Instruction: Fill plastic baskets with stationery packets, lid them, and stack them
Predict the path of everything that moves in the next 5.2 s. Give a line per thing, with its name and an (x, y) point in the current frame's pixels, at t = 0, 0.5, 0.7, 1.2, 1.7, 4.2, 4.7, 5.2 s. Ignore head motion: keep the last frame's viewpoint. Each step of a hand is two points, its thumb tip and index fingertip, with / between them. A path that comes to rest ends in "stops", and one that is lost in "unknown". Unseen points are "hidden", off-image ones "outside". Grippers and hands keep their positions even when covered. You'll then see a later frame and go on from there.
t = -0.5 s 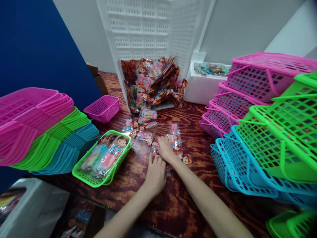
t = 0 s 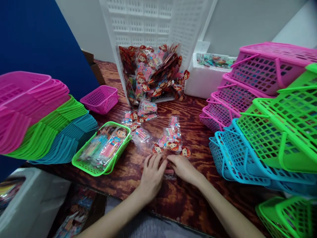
bundle of stationery packets: (164, 169) (158, 174) (155, 173) (151, 173) (145, 179) hidden hidden (136, 163)
handful of stationery packets: hidden hidden hidden hidden hidden (160, 89) (159, 97) (156, 113)
cartoon girl stationery packet: hidden hidden (160, 138) (155, 138) (167, 125) hidden hidden hidden
left hand: (162, 170)/(167, 163) (157, 174)/(159, 175) (152, 176)/(154, 177) (146, 175)/(149, 177) (142, 179)/(144, 182) unknown
right hand: (171, 163)/(166, 166) (174, 136)/(166, 133) (173, 144)/(171, 140) (159, 146)/(160, 137) (166, 134)/(170, 134) (159, 91)/(160, 93) (164, 96)/(163, 98) (162, 124)/(162, 127)

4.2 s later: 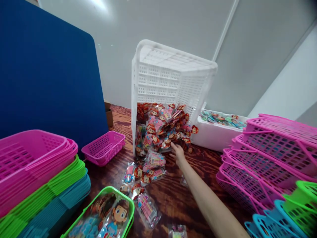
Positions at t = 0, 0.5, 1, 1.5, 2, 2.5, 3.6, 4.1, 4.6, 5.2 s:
handful of stationery packets: (171, 140) (170, 149) (176, 182) (178, 189) stops
cartoon girl stationery packet: (178, 232) (178, 232) (178, 232) outside hidden hidden hidden hidden hidden hidden
clear stationery packet: (147, 208) (147, 208) (147, 208) (147, 208) (147, 208) (151, 221) hidden hidden hidden hidden
cartoon stationery packet: hidden hidden hidden hidden hidden hidden hidden hidden (185, 202) (183, 220)
right hand: (171, 143)/(171, 145) (174, 147)/(173, 149) (181, 197)/(179, 201) outside (183, 208)/(179, 208) (156, 228)/(156, 225) outside outside (184, 192)/(174, 189) (189, 210)/(183, 210)

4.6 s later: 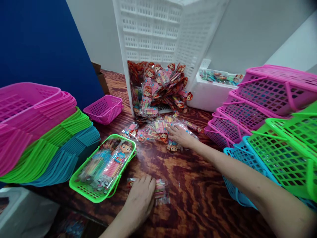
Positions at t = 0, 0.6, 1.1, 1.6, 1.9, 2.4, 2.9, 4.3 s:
bundle of stationery packets: (153, 190) (152, 192) (153, 194) (154, 197) (154, 194) (151, 198) (153, 185) (104, 166)
cartoon stationery packet: (174, 144) (172, 154) (155, 165) (158, 182) hidden hidden hidden hidden
left hand: (150, 194)/(155, 187) (152, 197)/(156, 188) (153, 196)/(156, 188) (153, 198)/(157, 186) (156, 197)/(157, 173) (140, 201)/(144, 178) (138, 205)/(141, 184) (88, 159)/(92, 155)
right hand: (174, 138)/(167, 137) (177, 148)/(172, 149) (163, 171)/(161, 169) (162, 187)/(154, 170) (157, 206)/(153, 174) (159, 204)/(151, 183) (160, 203)/(154, 185) (107, 151)/(97, 136)

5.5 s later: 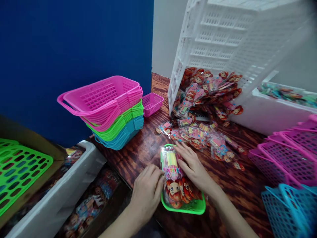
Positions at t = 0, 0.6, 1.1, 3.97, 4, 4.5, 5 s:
green plastic basket: (181, 182) (184, 180) (189, 186) stops
green perforated lid: hidden hidden hidden (116, 221) (116, 221) (135, 223) outside
bundle of stationery packets: (177, 178) (177, 180) (178, 178) (187, 176) stops
left hand: (163, 175)/(165, 176) (168, 173)/(175, 163) (175, 168)/(179, 156) (101, 192)/(104, 191) (99, 192)/(103, 191) (85, 229)/(85, 226) (135, 177)/(146, 169)
right hand: (177, 160)/(172, 147) (188, 175)/(185, 158) (184, 171)/(184, 157) unknown

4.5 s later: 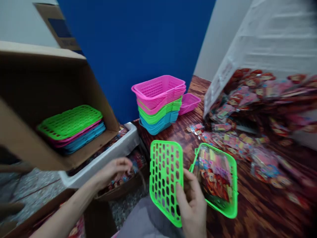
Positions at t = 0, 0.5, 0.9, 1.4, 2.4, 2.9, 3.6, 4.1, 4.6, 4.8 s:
green perforated lid: (166, 181) (180, 186) (212, 172) (210, 168) (213, 174) (216, 181) (215, 182) (217, 184) (221, 186) (221, 186)
left hand: (131, 173)/(131, 172) (172, 150)/(178, 150) (205, 149)/(200, 139) (202, 151)/(200, 144) (198, 153)/(202, 149) (201, 155)/(203, 156) (203, 148)/(205, 149) (232, 177)/(225, 172) (234, 184)/(242, 175) (234, 181)/(242, 174)
right hand: (176, 182)/(179, 171) (214, 211)/(204, 211) (248, 176)/(236, 174) (226, 148)/(222, 142) (227, 151)/(220, 149) (234, 157)/(225, 155) (238, 158)/(231, 163) (238, 159)/(233, 162) (260, 222)/(248, 203) (256, 222)/(246, 203)

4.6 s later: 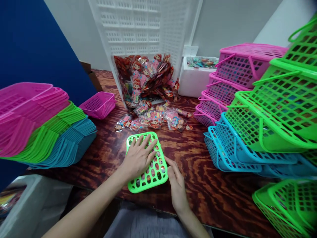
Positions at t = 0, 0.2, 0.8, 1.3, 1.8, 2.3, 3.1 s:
green plastic basket: (147, 165) (147, 165) (147, 165) (147, 165) (147, 165) (147, 165) (140, 158)
green perforated lid: (147, 162) (147, 162) (148, 162) (149, 163) (148, 163) (148, 162) (141, 156)
left hand: (155, 152)/(158, 141) (154, 150)/(157, 140) (157, 150)/(158, 139) (158, 152)/(158, 140) (157, 151)/(159, 139) (155, 148)/(155, 137) (148, 181)/(157, 166)
right hand: (169, 166)/(164, 158) (169, 167)/(163, 159) (168, 163)/(168, 163) (162, 152)/(161, 153) (159, 145)/(161, 150) (158, 133)/(156, 137) (163, 139)/(157, 132)

